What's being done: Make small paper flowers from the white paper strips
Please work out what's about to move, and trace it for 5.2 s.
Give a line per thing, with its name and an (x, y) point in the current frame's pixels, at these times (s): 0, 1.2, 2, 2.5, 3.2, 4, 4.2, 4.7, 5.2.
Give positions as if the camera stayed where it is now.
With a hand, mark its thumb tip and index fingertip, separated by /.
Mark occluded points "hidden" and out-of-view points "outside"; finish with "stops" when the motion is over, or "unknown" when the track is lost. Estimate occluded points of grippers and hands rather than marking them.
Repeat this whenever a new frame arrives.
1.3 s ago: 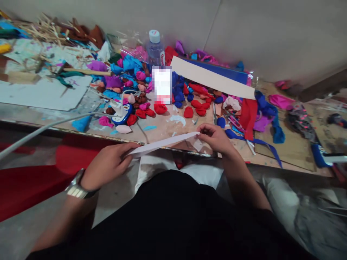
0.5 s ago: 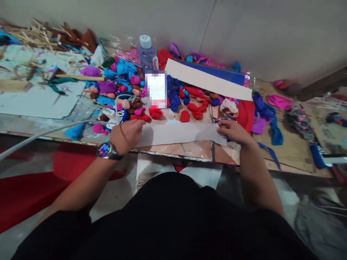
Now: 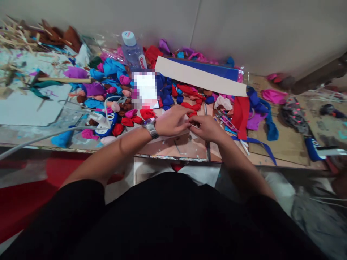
white paper strip: (163, 139) (187, 125) stops
left hand: (191, 126)/(194, 116) (184, 118)/(182, 119) (188, 120)/(185, 121) (187, 119)/(185, 119) (186, 119)/(185, 120) stops
right hand: (189, 127)/(187, 126) (189, 119)/(189, 120) (187, 120)/(187, 120) (187, 120)/(187, 119) (187, 119)/(187, 119) (186, 121)/(188, 120) (186, 121)/(188, 120) (189, 122)/(187, 120) (189, 121)/(187, 116)

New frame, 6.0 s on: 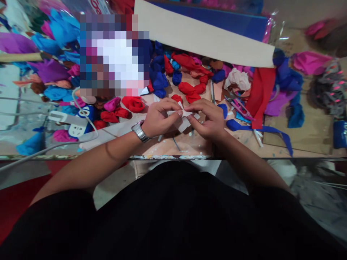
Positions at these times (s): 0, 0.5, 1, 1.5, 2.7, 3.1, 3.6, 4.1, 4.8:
right hand: (188, 118)/(185, 112) (187, 116)/(184, 113) (187, 116)/(184, 113) (187, 114)/(186, 112) (187, 113)/(188, 111) (186, 112)/(188, 111) (188, 112)/(187, 108) stops

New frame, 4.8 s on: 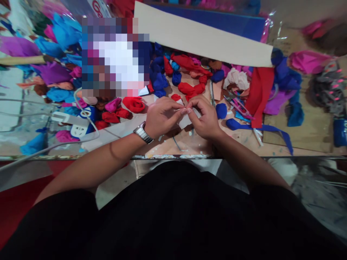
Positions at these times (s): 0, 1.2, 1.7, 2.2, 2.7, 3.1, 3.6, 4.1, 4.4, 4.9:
white paper strip: (185, 121) (187, 120) (189, 119) (188, 119) (188, 119) (190, 115) (188, 121) stops
left hand: (189, 112)/(185, 110) (188, 111)/(185, 111) (186, 111)/(182, 112) (186, 110)/(181, 112) (187, 111)/(183, 111) (182, 108)/(180, 111) (187, 112)/(183, 113) (186, 112)/(184, 114) (189, 118)/(184, 118) (188, 114)/(183, 116)
right hand: (187, 109)/(188, 111) (188, 111)/(189, 111) (192, 108)/(193, 109) (190, 107)/(192, 109) (190, 108)/(192, 110) (196, 103)/(198, 106) (191, 109)/(192, 111) (188, 115)/(188, 111) (188, 112)/(189, 111) (188, 112)/(188, 110)

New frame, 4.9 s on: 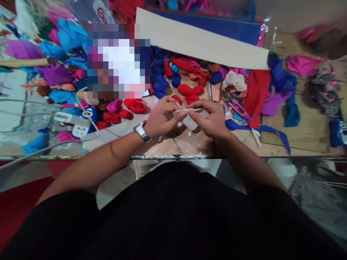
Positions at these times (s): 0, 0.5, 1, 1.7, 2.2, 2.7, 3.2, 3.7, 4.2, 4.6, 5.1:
white paper strip: (189, 122) (189, 116) (190, 113) (188, 123) stops
left hand: (188, 114)/(183, 116) (187, 111)/(181, 115) (186, 111)/(182, 113) (187, 115)/(183, 116) (184, 113)/(182, 115) (185, 113)/(183, 118) (180, 112)/(182, 115) (183, 111)/(182, 116) (182, 113)/(182, 115) stops
right hand: (187, 112)/(187, 110) (184, 121)/(186, 97) (186, 125)/(186, 101) (185, 114)/(187, 112) (186, 115)/(185, 113) (185, 114)/(186, 112) (186, 116)/(183, 115) (186, 117)/(183, 114) (186, 114)/(187, 111) (187, 116)/(184, 114) (187, 114)/(187, 112)

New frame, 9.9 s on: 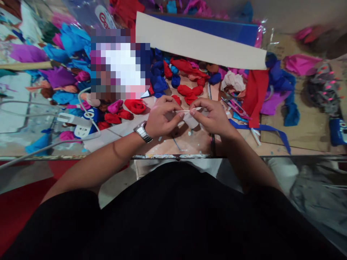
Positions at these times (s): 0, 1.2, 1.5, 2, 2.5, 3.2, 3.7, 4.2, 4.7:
left hand: (185, 114)/(182, 113) (183, 114)/(183, 114) (182, 112)/(184, 110) (179, 108)/(184, 105) (187, 113)/(182, 114) stops

